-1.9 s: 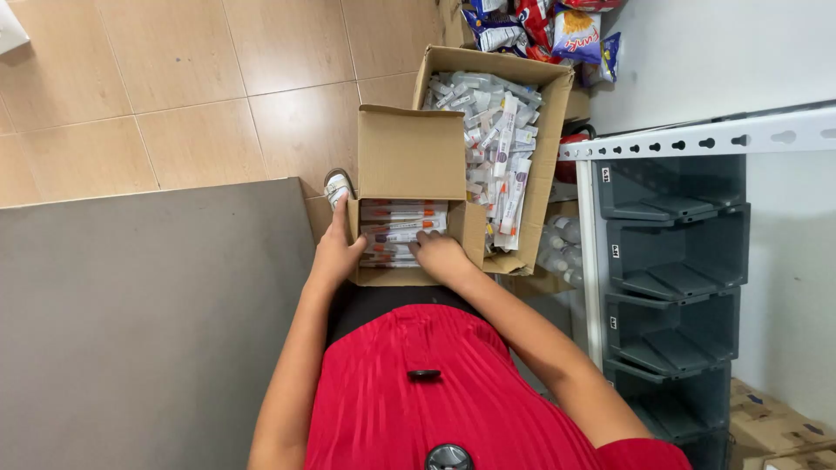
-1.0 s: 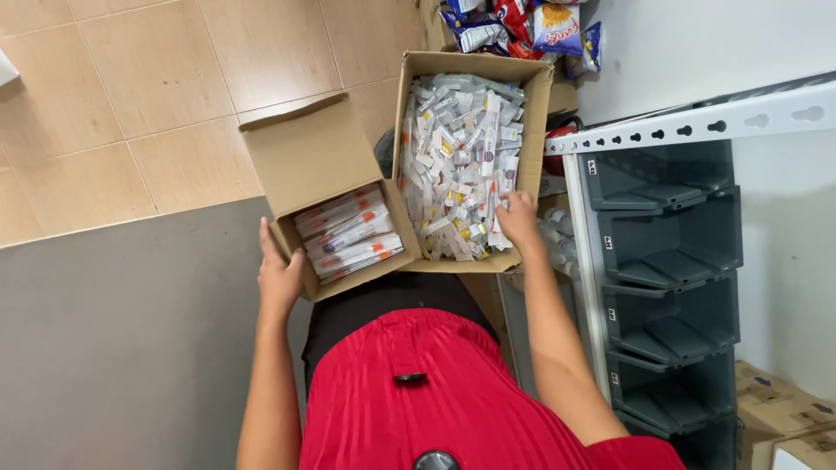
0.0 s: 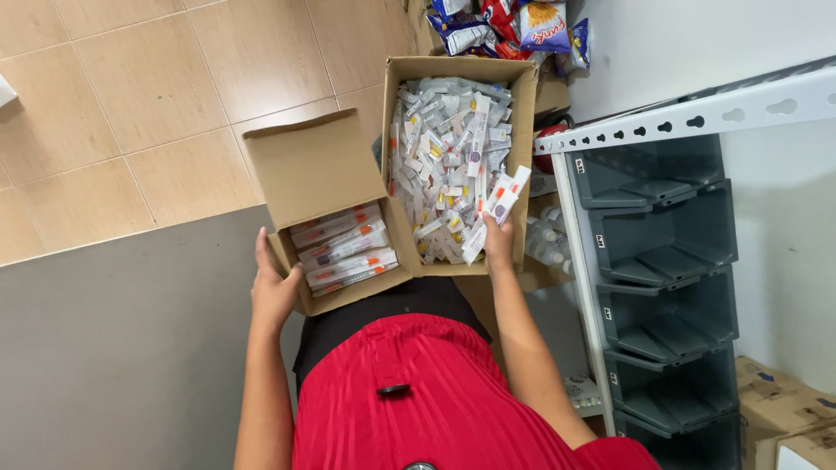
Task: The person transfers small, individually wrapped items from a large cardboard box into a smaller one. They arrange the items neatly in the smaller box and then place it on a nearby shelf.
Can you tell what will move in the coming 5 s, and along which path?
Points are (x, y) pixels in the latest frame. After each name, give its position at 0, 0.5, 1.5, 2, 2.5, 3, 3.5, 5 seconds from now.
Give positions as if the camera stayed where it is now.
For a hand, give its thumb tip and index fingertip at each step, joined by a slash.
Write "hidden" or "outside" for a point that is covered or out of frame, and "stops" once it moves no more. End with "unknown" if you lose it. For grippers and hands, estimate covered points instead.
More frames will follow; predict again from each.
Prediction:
small cardboard box with hinged lid: (336, 235) (364, 240) stops
bunch of wrapped syringes: (495, 213) (403, 234) (389, 234) (368, 245) (353, 246) (350, 251) (350, 248) hidden
wrapped syringe with orange cap: (478, 134) (478, 134) (478, 134) (478, 134) (478, 134) (478, 134) (478, 134) (373, 232)
left hand: (298, 265)/(257, 228) (320, 259)/(291, 215) (318, 263)/(284, 220) (321, 266)/(288, 223) (320, 267)/(288, 226) (322, 268)/(292, 225) (321, 268)/(290, 226) (319, 258)/(291, 215)
right hand: (485, 214)/(489, 204) (437, 247)/(438, 228) (405, 244)/(404, 239) (377, 247)/(372, 241) (377, 248)/(361, 232) (376, 259)/(367, 244) (375, 247)/(375, 239) (407, 243)/(402, 238)

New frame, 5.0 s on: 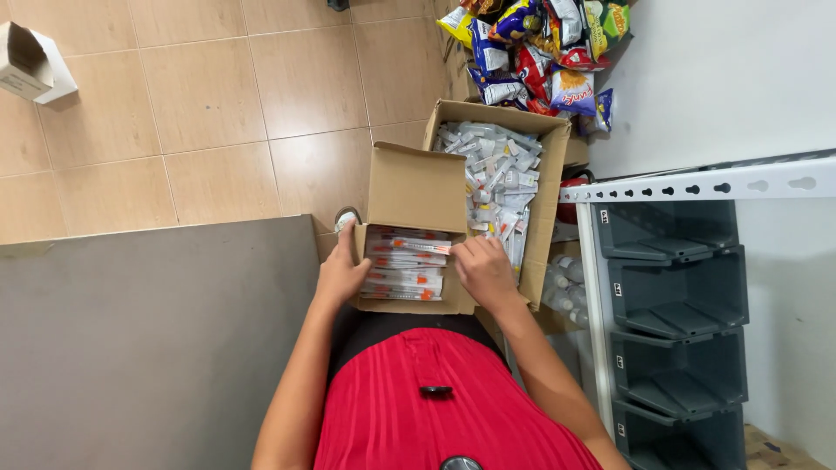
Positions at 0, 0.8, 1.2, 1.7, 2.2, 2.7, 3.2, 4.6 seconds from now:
small cardboard box with hinged lid: (410, 255) (390, 242) (345, 235) (363, 246) (404, 241) (411, 247) (362, 234) (422, 255)
wrapped syringe with orange cap: hidden hidden (445, 228) (453, 184) (399, 259) (404, 254) hidden hidden
wrapped syringe with orange cap: hidden hidden hidden (528, 244) (528, 244) (528, 244) (527, 234) (407, 269)
left hand: (366, 261)/(349, 217) (345, 263)/(320, 223) (312, 270)/(272, 243) (325, 276)/(287, 243) (359, 253)/(335, 207) (364, 260)/(342, 213) (327, 269)/(287, 242) (377, 263)/(360, 218)
right hand: (459, 259)/(456, 253) (467, 239)/(465, 234) (456, 233)/(455, 226) (458, 211)/(454, 202) (430, 282)/(434, 278) (439, 269)/(436, 266) (520, 241)/(522, 238) (418, 286)/(404, 267)

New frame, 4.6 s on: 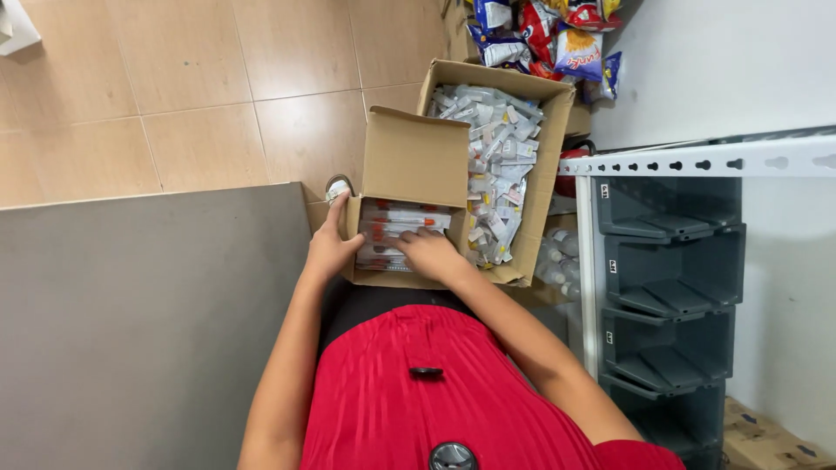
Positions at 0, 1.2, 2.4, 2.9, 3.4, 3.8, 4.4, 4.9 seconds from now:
small cardboard box with hinged lid: (408, 228) (310, 218) (322, 208) (326, 206) (357, 203) (391, 208) (400, 225) (400, 224)
bunch of wrapped syringes: hidden (432, 196) (438, 209) (439, 221) (476, 223) (482, 210) (419, 229) (425, 229)
left hand: (361, 237)/(343, 190) (279, 259)/(233, 236) (288, 246)/(244, 215) (291, 244)/(249, 212) (320, 236)/(281, 199) (350, 231)/(319, 186) (356, 238)/(333, 191) (354, 235)/(333, 189)
right hand: (404, 260)/(389, 241) (419, 223)/(422, 217) (428, 229)/(433, 208) (435, 223)/(436, 218) (479, 247)/(486, 245) (494, 237)/(495, 222) (439, 243)/(447, 236) (451, 249)/(461, 243)

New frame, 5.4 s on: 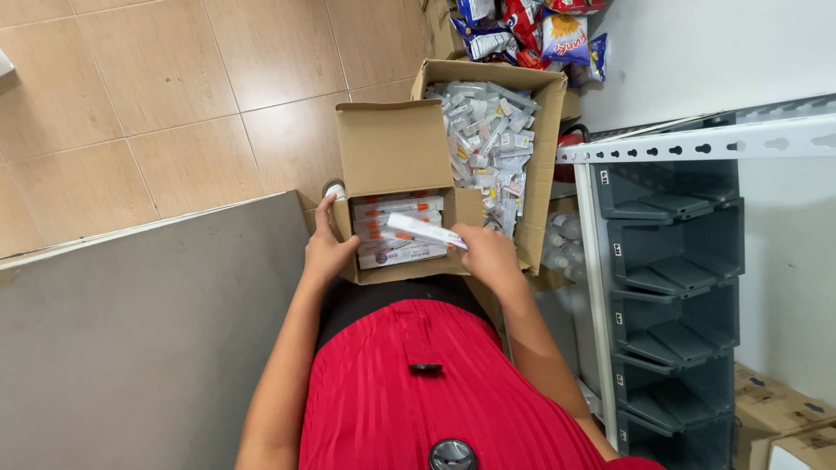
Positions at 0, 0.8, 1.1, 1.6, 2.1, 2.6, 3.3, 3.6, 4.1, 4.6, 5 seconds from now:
small cardboard box with hinged lid: (400, 222) (403, 222) (404, 224) (404, 224) (405, 224) (406, 225) (407, 225) (407, 225) (407, 225) (374, 206) (299, 195)
bunch of wrapped syringes: (426, 231) (398, 220) (396, 233) (395, 234) (396, 232) (395, 227) (395, 227) (394, 226) (393, 226) hidden hidden
left hand: (355, 238)/(329, 194) (358, 239)/(333, 194) (360, 241)/(335, 196) (361, 240)/(336, 196) (359, 241)/(336, 197) (361, 242)/(338, 197) (362, 242)/(339, 197) (362, 242)/(339, 197) (363, 241)/(341, 194) (330, 231)/(306, 198) (274, 245)/(237, 218)
right hand: (460, 247)/(453, 242) (435, 236)/(428, 222) (429, 243)/(417, 226) (432, 241)/(416, 230) (430, 236)/(417, 227) (429, 229)/(423, 222) (426, 233)/(414, 227) (428, 229)/(414, 210) (427, 228)/(412, 214) (431, 234)/(423, 221) (452, 232)/(451, 220)

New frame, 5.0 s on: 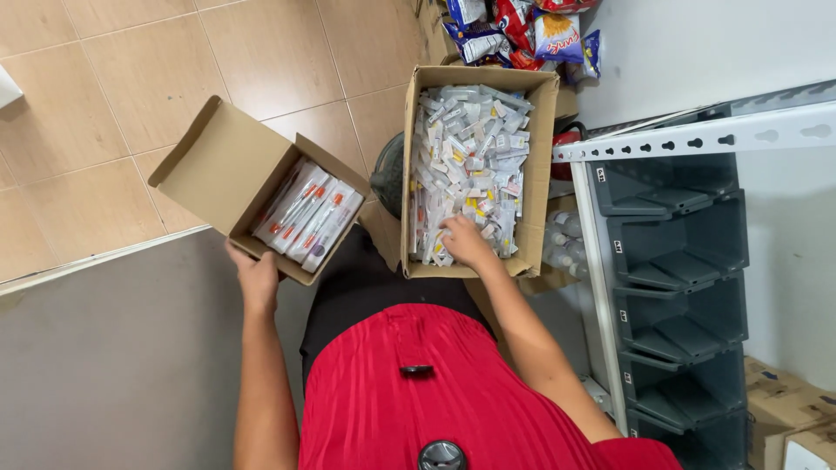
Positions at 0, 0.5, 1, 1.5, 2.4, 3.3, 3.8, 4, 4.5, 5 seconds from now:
small cardboard box with hinged lid: (290, 205) (302, 217) (305, 217) (301, 217) (304, 221) (305, 225) (318, 223) (329, 215) (339, 216) (369, 227)
bunch of wrapped syringes: (419, 222) (417, 214) (439, 207) (417, 199) (423, 198) (425, 219) (442, 232) (469, 223) (477, 208) (495, 215)
left hand: (267, 256)/(230, 232) (277, 262)/(243, 235) (278, 262)/(242, 235) (278, 266)/(238, 241) (277, 266)/(237, 240) (277, 265)/(238, 235) (290, 261)/(254, 229) (297, 258)/(259, 229) (303, 263)/(265, 231) (330, 257)/(304, 217)
right hand: (445, 234)/(444, 222) (414, 237)/(413, 229) (448, 227)/(451, 213) (413, 217)/(417, 204) (419, 211)/(432, 197) (419, 206)/(417, 205) (441, 246)/(440, 234) (463, 247)/(471, 229) (461, 216)/(493, 203) (493, 225)/(501, 217)

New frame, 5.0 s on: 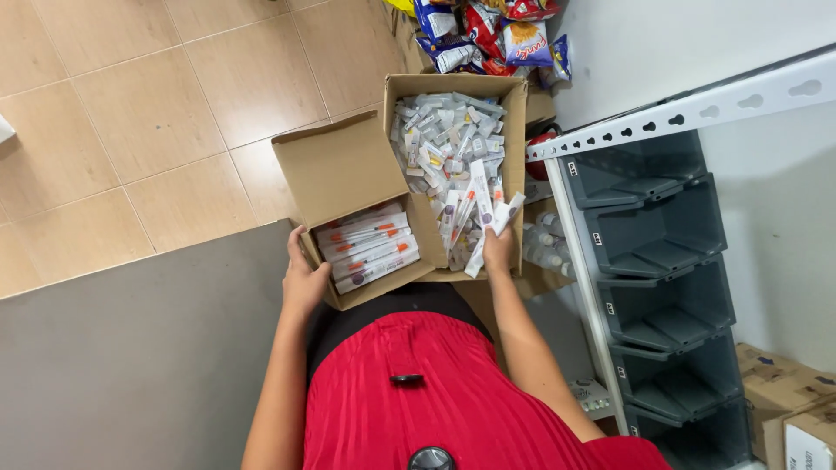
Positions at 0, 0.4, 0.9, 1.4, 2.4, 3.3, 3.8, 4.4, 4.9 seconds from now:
small cardboard box with hinged lid: (362, 232) (367, 233) (367, 243) (367, 246) stops
bunch of wrapped syringes: (487, 215) (503, 207) (380, 231) (379, 234) (357, 241) (365, 243) (352, 243) (355, 246) (359, 244)
right hand: (485, 225)/(493, 217) (511, 224)/(514, 205) (395, 254)/(393, 231) (402, 239)/(396, 232) (390, 247)/(380, 237) (394, 245)/(385, 237) (390, 243)/(374, 234) (389, 251)/(377, 241) (387, 251)/(382, 245)

